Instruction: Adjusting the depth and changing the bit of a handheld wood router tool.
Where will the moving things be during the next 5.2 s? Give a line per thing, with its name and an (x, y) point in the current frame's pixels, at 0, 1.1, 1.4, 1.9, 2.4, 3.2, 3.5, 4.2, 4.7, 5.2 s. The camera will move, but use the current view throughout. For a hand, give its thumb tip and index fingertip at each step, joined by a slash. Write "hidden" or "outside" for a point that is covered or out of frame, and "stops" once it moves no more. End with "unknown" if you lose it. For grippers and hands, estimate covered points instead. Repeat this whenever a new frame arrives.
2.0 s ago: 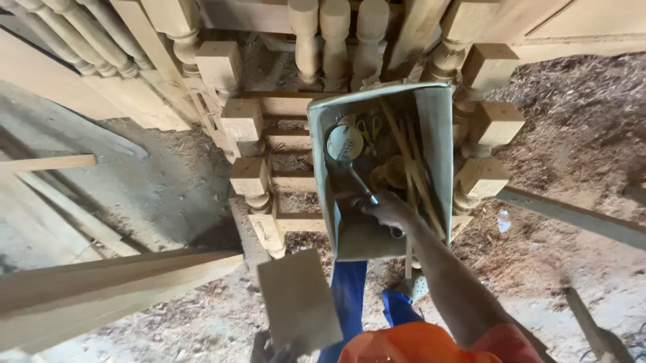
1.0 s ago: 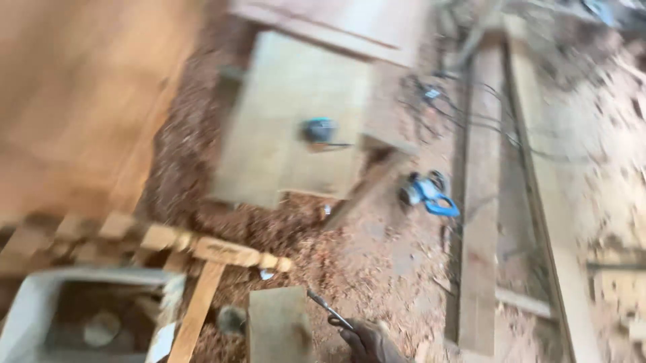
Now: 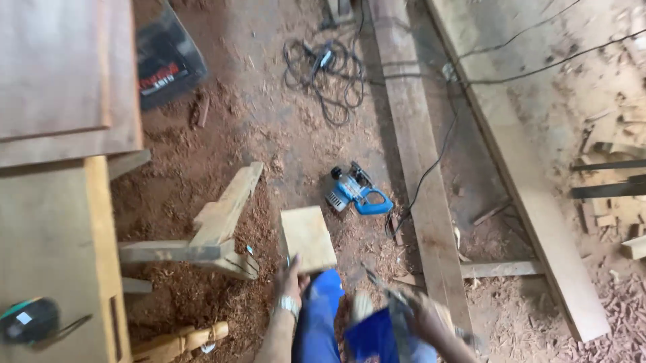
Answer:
small wooden box: (308, 239) (289, 179) stops
blue wood router: (356, 193) (345, 187) (336, 184) (341, 166) (353, 168) (349, 163) stops
bright silver wrench: (394, 294) (386, 201) (376, 184) (375, 135) (388, 129) (369, 165) (420, 153) (371, 150) stops
dark steel wrench: hidden (350, 224) (336, 203) (333, 147) (346, 135) (366, 168) (366, 165) (367, 160) stops
left hand: (299, 259)/(298, 262) (280, 190)/(279, 189) (279, 191)/(276, 192) (320, 181)/(312, 166) (340, 187)/(340, 167) (347, 193)/(338, 163) (346, 191)/(338, 162) (348, 185)/(336, 162) (347, 177)/(333, 165) (366, 193)/(358, 197)
right hand: (404, 311)/(402, 297) (367, 215)/(358, 205) (355, 205)/(354, 198) (349, 158)/(353, 151) (356, 147)/(362, 138) (361, 179)/(373, 178) (402, 159)/(411, 161) (359, 167)/(369, 167) stops

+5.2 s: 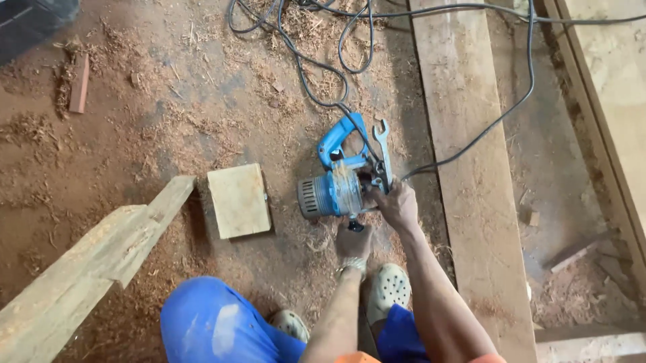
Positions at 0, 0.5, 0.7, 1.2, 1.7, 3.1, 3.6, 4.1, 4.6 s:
blue wood router: (340, 185) (343, 185) (340, 188) (341, 189) (345, 189) (347, 197) (346, 193) (343, 197) (337, 186)
bright silver wrench: (386, 156) (392, 157) (390, 155) (389, 151) (384, 151) (391, 161) (393, 134) (376, 164) (374, 159)
dark steel wrench: (378, 173) (383, 175) (380, 169) (380, 167) (376, 167) hidden hidden (372, 186) (370, 180)
left hand: (375, 228)/(362, 231) (359, 227)/(354, 226) (334, 230)/(356, 231) (343, 236)/(362, 246) (358, 229)/(324, 185) (327, 221)/(319, 183) (341, 236)/(330, 180) (334, 231)/(315, 178) (312, 216)/(311, 184)
right hand: (370, 192)/(378, 192) (369, 186)/(379, 192) (374, 173)/(375, 179) (372, 171)/(385, 179) (365, 185)/(384, 193) (374, 180)/(385, 194) (377, 164)/(393, 165) (373, 203)/(383, 207) (367, 203)/(378, 195)

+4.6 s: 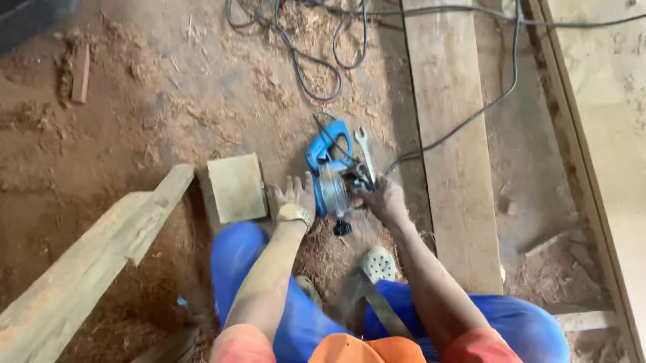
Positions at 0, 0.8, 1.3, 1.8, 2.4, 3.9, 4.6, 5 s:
bright silver wrench: (366, 157) (413, 230) (433, 222) (400, 242) (378, 233) (328, 247) (352, 261) (355, 221)
dark steel wrench: (362, 177) (382, 259) (349, 230) (340, 227) (383, 290) (382, 206) (388, 201) (382, 245)
left hand: (308, 209)/(308, 179) (364, 239)/(372, 249) (352, 238)/(353, 245) (348, 229)/(348, 240) (382, 261)/(382, 264) (347, 222)/(344, 234) (357, 230)/(354, 229) (364, 237)/(360, 231)
right hand: (359, 198)/(369, 192) (389, 265)/(387, 258) (414, 243)/(403, 244) (404, 255)/(394, 250) (394, 265)/(383, 272) (366, 193)/(371, 200) (381, 202)/(379, 204) (392, 269)/(392, 266)

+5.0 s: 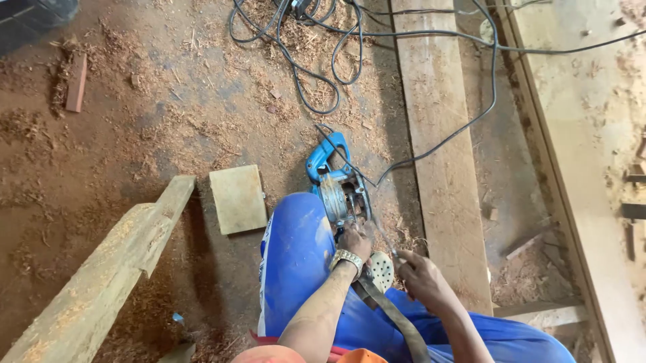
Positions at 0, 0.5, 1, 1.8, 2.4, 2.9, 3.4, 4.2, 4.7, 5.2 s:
bright silver wrench: (354, 219) (359, 229) (360, 231) (360, 229) (361, 228) (360, 228) (360, 228) (361, 228) (361, 237) (358, 236)
dark steel wrench: (386, 240) (374, 242) (367, 234) (368, 230) (370, 226) (369, 225) (370, 239) (368, 230) (369, 237) (370, 235)
left hand: (364, 234)/(359, 228) (362, 237)/(358, 227) (372, 249)/(364, 240) (367, 242)/(362, 229) (373, 236)/(373, 253) (370, 232)/(384, 254) (361, 238)/(376, 258) (364, 238)/(378, 256) (376, 246)/(376, 254) (369, 245)/(372, 259)
right hand: (396, 262)/(394, 259) (387, 262)/(382, 248) (376, 253)/(374, 240) (376, 247)/(377, 244) (381, 244)/(378, 255) (379, 245)/(378, 252) (382, 270)/(384, 270) (376, 250)/(378, 250) (386, 258)/(384, 261) (379, 250)/(373, 258)

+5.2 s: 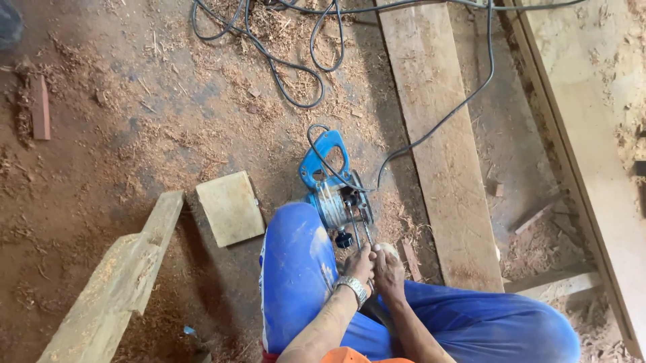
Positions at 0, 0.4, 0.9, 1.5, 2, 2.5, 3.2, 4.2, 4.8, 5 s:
bright silver wrench: (355, 233) (353, 228) (352, 222) (353, 222) (355, 223) (359, 219) (357, 223) (359, 231) (361, 241) (357, 234)
left hand: (368, 242)/(372, 256) (364, 239)/(373, 253) (356, 233)/(372, 254) (356, 230)/(370, 251) (356, 233)/(376, 252) (362, 231)/(380, 246) (365, 225)/(386, 240) (372, 236)/(380, 257) (374, 237)/(375, 245) (374, 240)/(382, 247)
right hand: (378, 247)/(372, 255) (376, 248)/(369, 255) (374, 247)/(370, 254) (388, 258)/(383, 267) (382, 255)/(378, 241) (377, 247)/(374, 234) (379, 233)/(382, 240) (378, 240)/(378, 252) (375, 247)/(379, 247) (380, 250)/(383, 243)

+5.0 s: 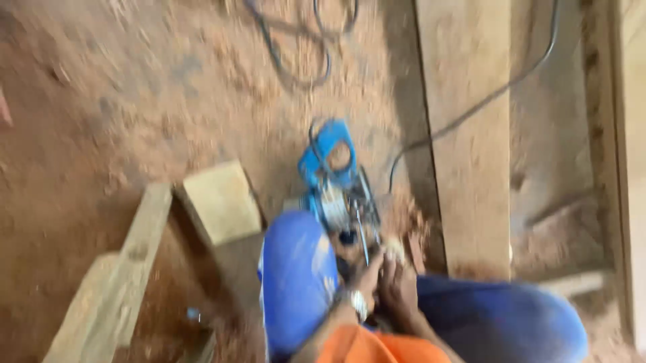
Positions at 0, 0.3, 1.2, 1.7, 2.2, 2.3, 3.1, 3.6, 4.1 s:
blue wood router: (334, 192) (334, 192) (332, 192) (337, 180) (339, 181) (339, 180) (338, 179) (336, 180) (332, 182)
bright silver wrench: (362, 237) (354, 254) (315, 162) (306, 162) (309, 158) (307, 154) (308, 150) stops
dark steel wrench: hidden hidden (463, 265) (409, 192) stops
left hand: (381, 246)/(389, 251) (362, 220)/(359, 219) (354, 208)/(353, 202) (354, 210)/(355, 184) (365, 202)/(360, 177) (363, 199)/(356, 176) (368, 201)/(361, 174) (368, 202)/(356, 180) (366, 203)/(350, 181)
right hand: (386, 259)/(390, 249) (379, 270)/(381, 261) (490, 298)/(488, 285) (424, 217)/(425, 207) (379, 198)/(376, 194) (373, 194)/(371, 191) (371, 189)/(369, 190) stops

